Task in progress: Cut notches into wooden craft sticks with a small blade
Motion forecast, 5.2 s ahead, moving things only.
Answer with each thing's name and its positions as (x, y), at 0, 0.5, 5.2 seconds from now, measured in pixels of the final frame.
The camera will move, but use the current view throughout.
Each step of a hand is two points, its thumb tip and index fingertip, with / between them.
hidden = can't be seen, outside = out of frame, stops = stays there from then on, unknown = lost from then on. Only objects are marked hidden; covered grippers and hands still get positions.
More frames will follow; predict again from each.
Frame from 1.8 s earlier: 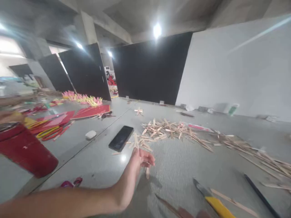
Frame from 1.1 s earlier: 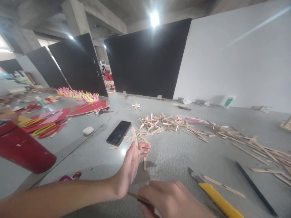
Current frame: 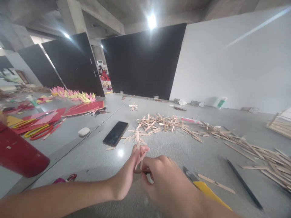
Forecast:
wooden craft stick: (138, 142) (141, 150) (138, 148)
slim brass-colored craft knife: (144, 172) (149, 167) hidden
left hand: (136, 146)/(150, 150) (141, 154)/(152, 152) (132, 155)/(134, 182)
right hand: (149, 178)/(144, 180) (151, 172)/(149, 176) unknown

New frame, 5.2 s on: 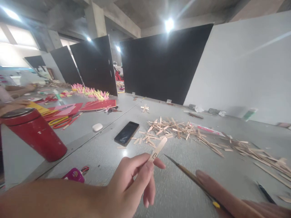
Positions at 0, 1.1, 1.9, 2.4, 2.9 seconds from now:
wooden craft stick: (156, 153) (161, 161) (161, 164) (165, 180) (164, 183)
left hand: (151, 159)/(151, 189) (157, 166)/(161, 190) (159, 167)/(158, 187) (165, 185)/(161, 199) (165, 184)/(162, 198)

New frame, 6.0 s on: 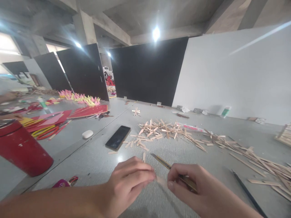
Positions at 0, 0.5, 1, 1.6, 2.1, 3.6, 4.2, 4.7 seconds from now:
slim brass-colored craft knife: (174, 171) (174, 171) (170, 173) (170, 173) (174, 169) (167, 175) (172, 169) (176, 167)
left hand: (146, 175)/(157, 179) (150, 180)/(156, 186) (146, 182)/(153, 188) (143, 181)/(151, 197) (147, 178)/(157, 182) (146, 191)/(156, 204) (145, 188)/(156, 206) (142, 182)/(153, 190)
right hand: (169, 181)/(171, 191) (167, 182)/(171, 192) (166, 178)/(169, 189) (166, 181)/(168, 190) (168, 177)/(175, 189) (170, 185)/(167, 192) (169, 176)/(174, 185) (173, 173)/(179, 185)

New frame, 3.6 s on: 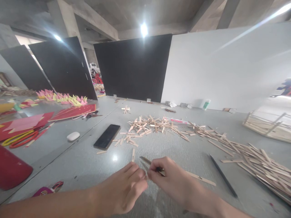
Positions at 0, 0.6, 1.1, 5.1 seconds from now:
wooden craft stick: (147, 176) (149, 171) (148, 170) (142, 181)
slim brass-colored craft knife: (154, 166) (158, 160) (160, 157) hidden
left hand: (133, 183)/(143, 193) (132, 181)/(142, 195) (129, 176)/(139, 182) (145, 185)/(142, 201)
right hand: (156, 175)/(154, 181) (155, 167)/(160, 174) (158, 163)/(163, 174) unknown

